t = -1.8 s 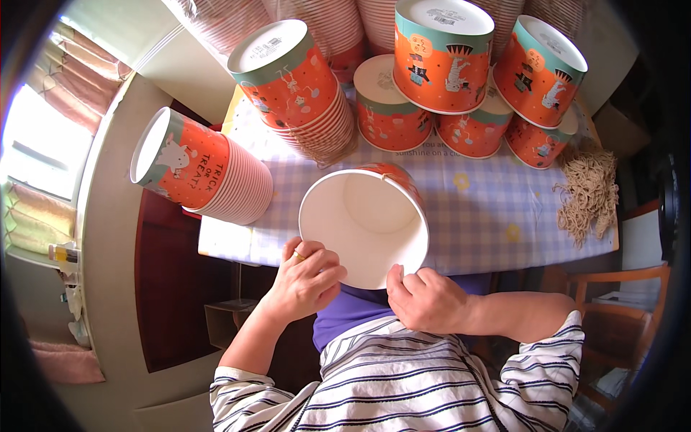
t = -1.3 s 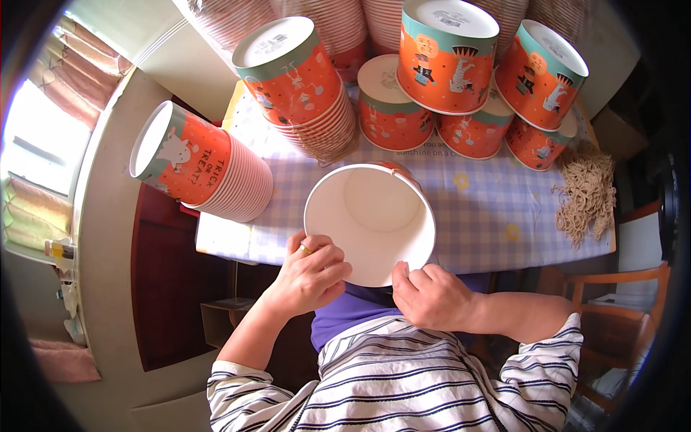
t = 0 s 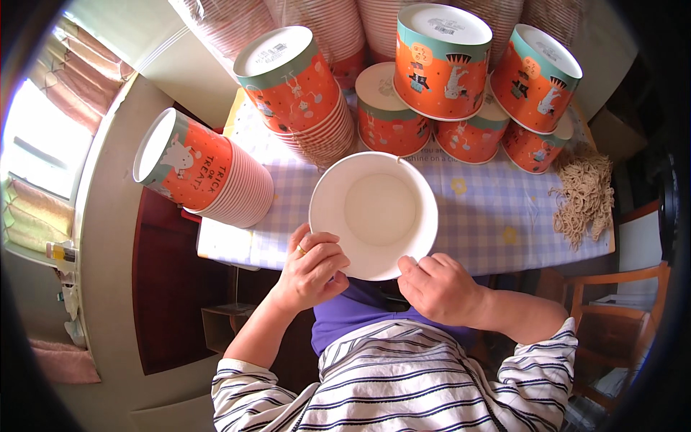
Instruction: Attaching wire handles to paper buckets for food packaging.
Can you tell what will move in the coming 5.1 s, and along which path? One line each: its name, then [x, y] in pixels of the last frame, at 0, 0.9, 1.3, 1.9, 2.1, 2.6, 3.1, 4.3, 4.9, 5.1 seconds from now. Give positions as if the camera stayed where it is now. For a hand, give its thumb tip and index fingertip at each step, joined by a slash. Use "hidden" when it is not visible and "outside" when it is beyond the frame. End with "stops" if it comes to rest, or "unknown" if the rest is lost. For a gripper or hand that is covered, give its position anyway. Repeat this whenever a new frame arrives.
tan twine handle: [399, 161] [399, 160] [402, 161] [397, 285] [372, 247] [355, 261] [353, 264] [372, 262] [345, 247] [346, 250]
left hand: [335, 268]/[344, 262] [338, 270]/[346, 265] [333, 272]/[346, 266] [331, 265]/[333, 246] [333, 267]/[328, 252] [337, 276]/[331, 264] [341, 277]/[338, 263] [336, 280]/[341, 282] [336, 237]/[346, 238] [339, 247]/[353, 241]
right hand: [407, 280]/[409, 268] [408, 281]/[410, 275] [407, 283]/[409, 277] [411, 285]/[414, 280] [381, 244]/[381, 245] [366, 252]/[362, 258] [361, 256]/[360, 260] [391, 274]/[389, 241] [349, 253]/[335, 241] [341, 251]/[328, 242]

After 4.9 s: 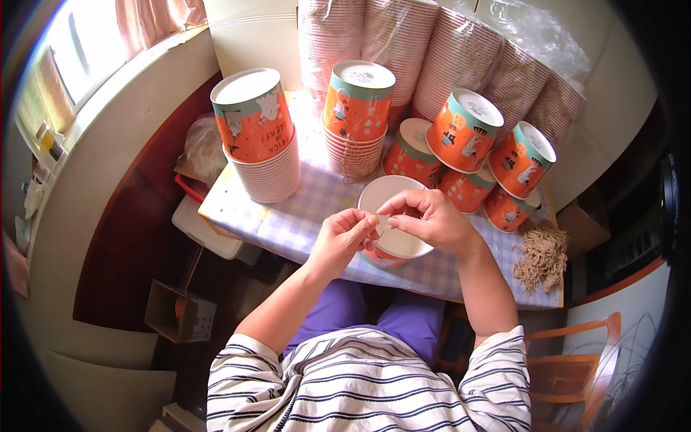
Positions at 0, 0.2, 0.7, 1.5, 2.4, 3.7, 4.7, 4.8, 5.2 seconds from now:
tan twine handle: [381, 225] [381, 227] [377, 232] [374, 250] [357, 243] [351, 238] [380, 242] [379, 242] [371, 241]
left hand: [372, 218]/[376, 223] [373, 226]/[380, 227] [364, 231]/[365, 234] [362, 270]/[358, 264] [354, 269]/[352, 264] [352, 268]/[349, 262] [369, 273]/[372, 266] [367, 275]/[370, 269] [360, 271]/[362, 268]
right hand: [391, 224]/[381, 214] [385, 221]/[375, 214] [391, 241]/[392, 233] [381, 278]/[383, 273] [373, 265]/[361, 260] [371, 266]/[362, 261] [382, 269]/[378, 267] stops

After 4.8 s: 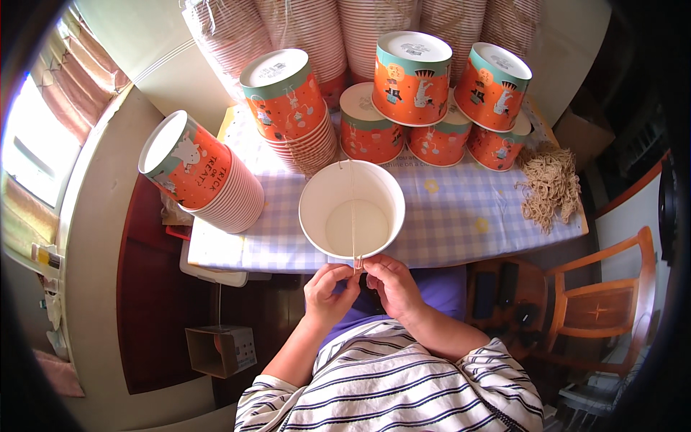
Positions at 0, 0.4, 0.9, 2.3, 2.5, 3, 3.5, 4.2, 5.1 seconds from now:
orange Halloween paper bucket: [352, 211] [352, 211] [352, 211] [352, 211] [352, 211] [352, 211] [352, 211] [352, 211] [332, 211]
tan twine handle: [354, 238] [347, 239] [344, 239] [340, 240] [340, 240] [340, 241] [341, 240] [339, 238] [340, 249]
left hand: [354, 275]/[353, 270] [346, 273]/[347, 270] [344, 272]/[344, 269] [349, 274]/[345, 272] [350, 274]/[346, 273] [343, 274]/[350, 270] [345, 272]/[347, 271] [337, 276]/[342, 279] [363, 290]/[358, 290]

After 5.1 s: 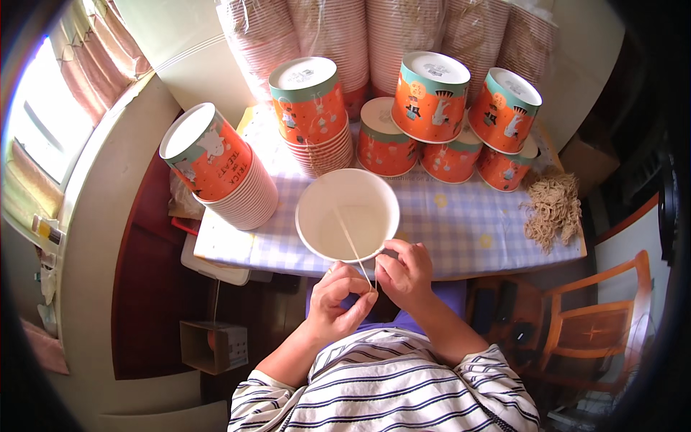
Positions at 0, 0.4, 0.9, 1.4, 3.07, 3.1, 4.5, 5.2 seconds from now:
orange Halloween paper bucket: [347, 216] [334, 221] [332, 218] [343, 220] [345, 210] stops
tan twine handle: [354, 251] [336, 239] [364, 228] [398, 229] [370, 255] stops
left hand: [373, 292]/[368, 291] [370, 295]/[366, 293] [370, 291]/[369, 276] [352, 271]/[362, 259] [364, 259]/[375, 242] stops
right hand: [379, 265]/[380, 258] [393, 250]/[395, 238] [348, 205]/[338, 190] [403, 225]/[395, 222] [371, 263]/[375, 256] stops

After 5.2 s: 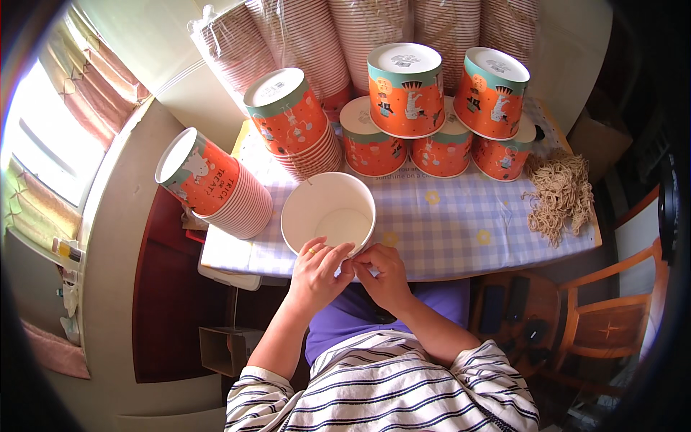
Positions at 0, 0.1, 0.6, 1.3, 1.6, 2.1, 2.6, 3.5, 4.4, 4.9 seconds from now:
orange Halloween paper bucket: [328, 216] [328, 216] [328, 215] [328, 219] [329, 218] [329, 218] [336, 216] [315, 229] stops
tan twine handle: [354, 259] [354, 259] [354, 258] hidden hidden hidden hidden [351, 241] stops
left hand: [346, 259]/[352, 245] [345, 259]/[351, 245] [344, 259]/[352, 244] [345, 265]/[350, 251] [347, 262]/[352, 247] [348, 260]/[352, 250] [314, 263]/[322, 257] [342, 262]/[341, 249] [355, 242]/[355, 221] [355, 251]/[350, 221]
right hand: [355, 263]/[358, 260] [355, 263]/[358, 260] [354, 261]/[357, 258] [372, 261]/[378, 252] [354, 266]/[357, 261] [355, 263]/[359, 262] [386, 239]/[391, 236] [353, 248]/[358, 239] stops

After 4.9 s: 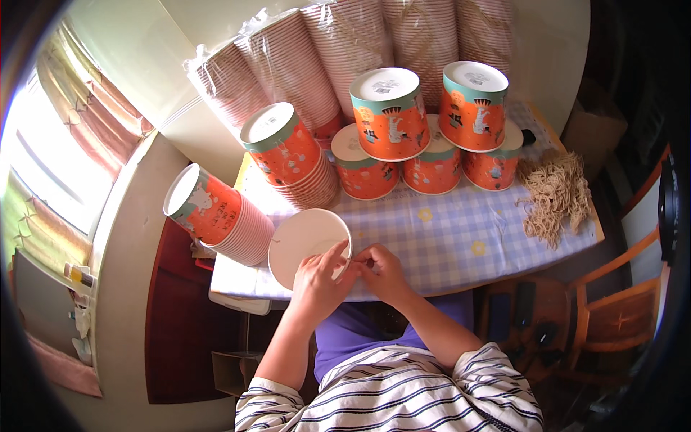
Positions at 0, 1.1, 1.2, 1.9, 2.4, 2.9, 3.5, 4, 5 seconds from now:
orange Halloween paper bucket: [311, 251] [346, 210] [328, 171] [269, 124] [278, 140] stops
tan twine handle: [354, 260] [355, 219] [346, 188] [298, 143] [302, 159] [303, 161] [305, 164] [303, 164] [301, 171]
left hand: [353, 271]/[346, 243] [334, 273]/[330, 264] [327, 270]/[325, 263] stops
right hand: [354, 268]/[357, 258] [402, 236]/[407, 226] [407, 195]/[408, 185] [299, 89]/[301, 90] [301, 108]/[304, 108] [302, 107]/[306, 109] [304, 111]/[308, 112] [318, 117]/[306, 109] [401, 99]/[402, 67]

